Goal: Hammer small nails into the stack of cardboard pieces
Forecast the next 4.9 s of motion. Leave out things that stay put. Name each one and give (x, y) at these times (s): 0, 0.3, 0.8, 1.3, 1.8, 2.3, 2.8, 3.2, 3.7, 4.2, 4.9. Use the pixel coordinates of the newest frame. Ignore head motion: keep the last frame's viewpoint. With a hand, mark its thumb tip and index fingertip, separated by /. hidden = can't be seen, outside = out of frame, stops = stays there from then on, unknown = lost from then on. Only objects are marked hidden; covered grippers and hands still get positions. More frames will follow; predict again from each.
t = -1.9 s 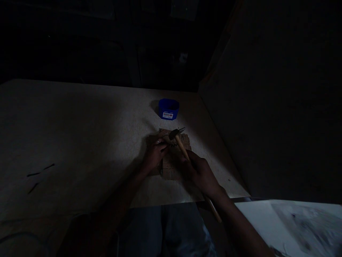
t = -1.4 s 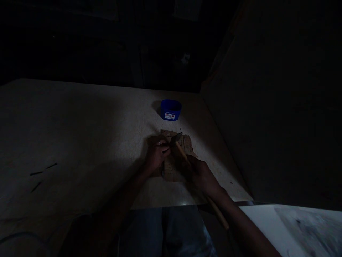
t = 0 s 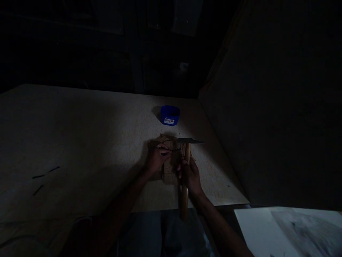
hammer with wooden handle: (186, 164) (189, 167) (198, 169) (198, 168) (199, 171) (199, 172) (197, 172) (195, 173) (194, 170) stops
small dark nail: (38, 190) (38, 190) (38, 190) (38, 190) (53, 180) (66, 171) (78, 163) (155, 145) (168, 149) stops
left hand: (170, 152)/(171, 153) (170, 152)/(171, 151) (167, 151)/(166, 146) (142, 144)/(142, 144) (41, 191)/(53, 188) (38, 192)/(45, 190) (77, 168)/(80, 167) (158, 148)/(156, 148) (168, 149)/(169, 150) stops
right hand: (184, 159)/(182, 162) (189, 160)/(186, 161) (199, 159)/(195, 158) (198, 160)/(195, 158) (198, 163)/(196, 160) (196, 165)/(195, 164) (195, 164)/(193, 164) (193, 163)/(191, 163) (191, 162)/(189, 162) stops

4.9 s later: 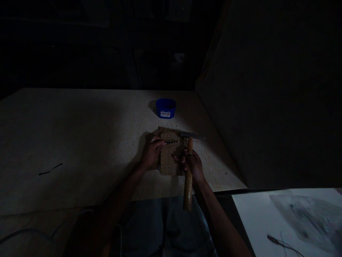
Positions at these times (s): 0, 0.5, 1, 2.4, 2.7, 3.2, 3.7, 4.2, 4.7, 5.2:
hammer with wooden handle: (189, 160) (189, 160) (191, 157) (185, 158) (180, 156) (183, 158) (185, 158) (186, 158) (189, 158) (197, 158)
left hand: (163, 143)/(167, 143) (164, 144)/(167, 144) (164, 145)/(167, 145) (165, 145)/(167, 146) (165, 146)/(167, 146) (164, 146)/(167, 148) (166, 145)/(166, 143) (169, 144)/(170, 143) (169, 145)/(168, 141) (134, 143)/(136, 139)
right hand: (186, 152)/(185, 152) (185, 152)/(184, 152) (186, 151)/(184, 152) (179, 156)/(176, 157) (177, 156)/(174, 157) (177, 156)/(174, 156) (179, 151)/(179, 152) (182, 153)/(181, 152) (186, 151)/(184, 150) (197, 150)/(196, 148)

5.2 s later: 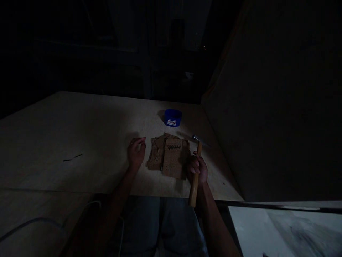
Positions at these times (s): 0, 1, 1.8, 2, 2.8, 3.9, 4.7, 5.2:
hammer with wooden handle: (197, 163) (197, 165) (195, 167) (194, 166) (188, 166) (190, 161) (183, 161) (184, 159)
small dark nail: (67, 160) hidden (151, 141) (164, 142) (169, 145) (167, 145) stops
right hand: (197, 156)/(196, 154) (195, 160)/(198, 157) (194, 157)/(195, 158) (192, 158)/(191, 156) (184, 160)/(183, 159) (183, 160)/(182, 158) (176, 159)/(173, 157) (178, 157)/(175, 155)

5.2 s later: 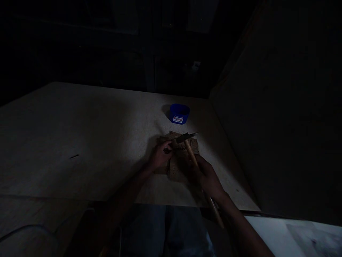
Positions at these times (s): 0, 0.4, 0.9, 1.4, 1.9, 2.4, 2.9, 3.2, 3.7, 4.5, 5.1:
hammer with wooden handle: (196, 165) (195, 168) (196, 167) (199, 168) (205, 170) (208, 172) (209, 172) (209, 172) (206, 174) (200, 173) (201, 166)
small dark nail: (74, 156) (74, 156) (74, 156) (74, 156) (74, 156) (74, 156) (72, 158) (74, 156) (159, 145) (172, 148) (172, 148)
left hand: (172, 151)/(173, 143) (173, 151)/(174, 143) (180, 151)/(180, 148) (178, 150)/(179, 149) (173, 150)/(171, 141) (115, 156)/(115, 150) (71, 163)/(71, 158) (75, 159)/(80, 158) (159, 147)/(158, 146) (172, 148)/(172, 148) (171, 150)/(174, 151)
right hand: (189, 162)/(183, 159) (187, 165)/(183, 163) (192, 159)/(191, 158) (195, 160)/(194, 158) (203, 161)/(200, 158) (208, 163)/(208, 160) (207, 165)/(208, 163) (206, 164)/(207, 163) (203, 163)/(204, 162) (194, 163)/(194, 162) (193, 164)/(189, 161)

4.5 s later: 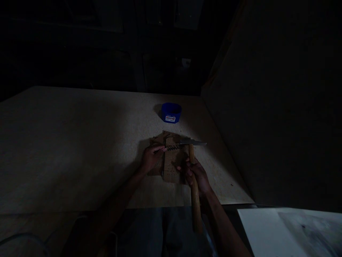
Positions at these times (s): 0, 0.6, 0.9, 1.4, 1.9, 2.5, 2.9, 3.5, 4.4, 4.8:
hammer with wooden handle: (193, 172) (193, 166) (183, 169) (185, 167) (187, 165) (197, 172) (205, 180) (207, 181) (210, 182) (211, 182)
left hand: (166, 148)/(166, 148) (164, 150)/(168, 151) (164, 151)/(168, 153) (163, 152)/(168, 153) (164, 152)/(168, 153) (163, 151)/(168, 151) (165, 151)/(169, 149) (169, 151)/(170, 149) (167, 151)/(167, 143) (142, 146)/(141, 140)
right hand: (187, 163)/(187, 162) (185, 164)/(182, 161) (176, 163)/(172, 161) unknown

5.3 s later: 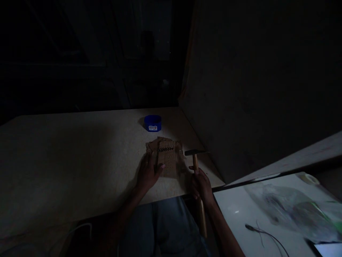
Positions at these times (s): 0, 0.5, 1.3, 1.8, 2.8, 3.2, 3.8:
hammer with wooden handle: (198, 180) (209, 188) (165, 177) (161, 170) stops
stack of brown cardboard pieces: (165, 157) (183, 150) stops
left hand: (163, 165)/(154, 152) (171, 153)/(168, 145) (169, 190)/(165, 184) (166, 189)/(160, 179) (162, 222)/(160, 202) unknown
right hand: (195, 170)/(190, 169) (203, 182)/(200, 171) (163, 173)/(162, 170) (158, 165)/(158, 165) (179, 220)/(173, 219) (178, 217)/(174, 213) (178, 196)/(177, 191)

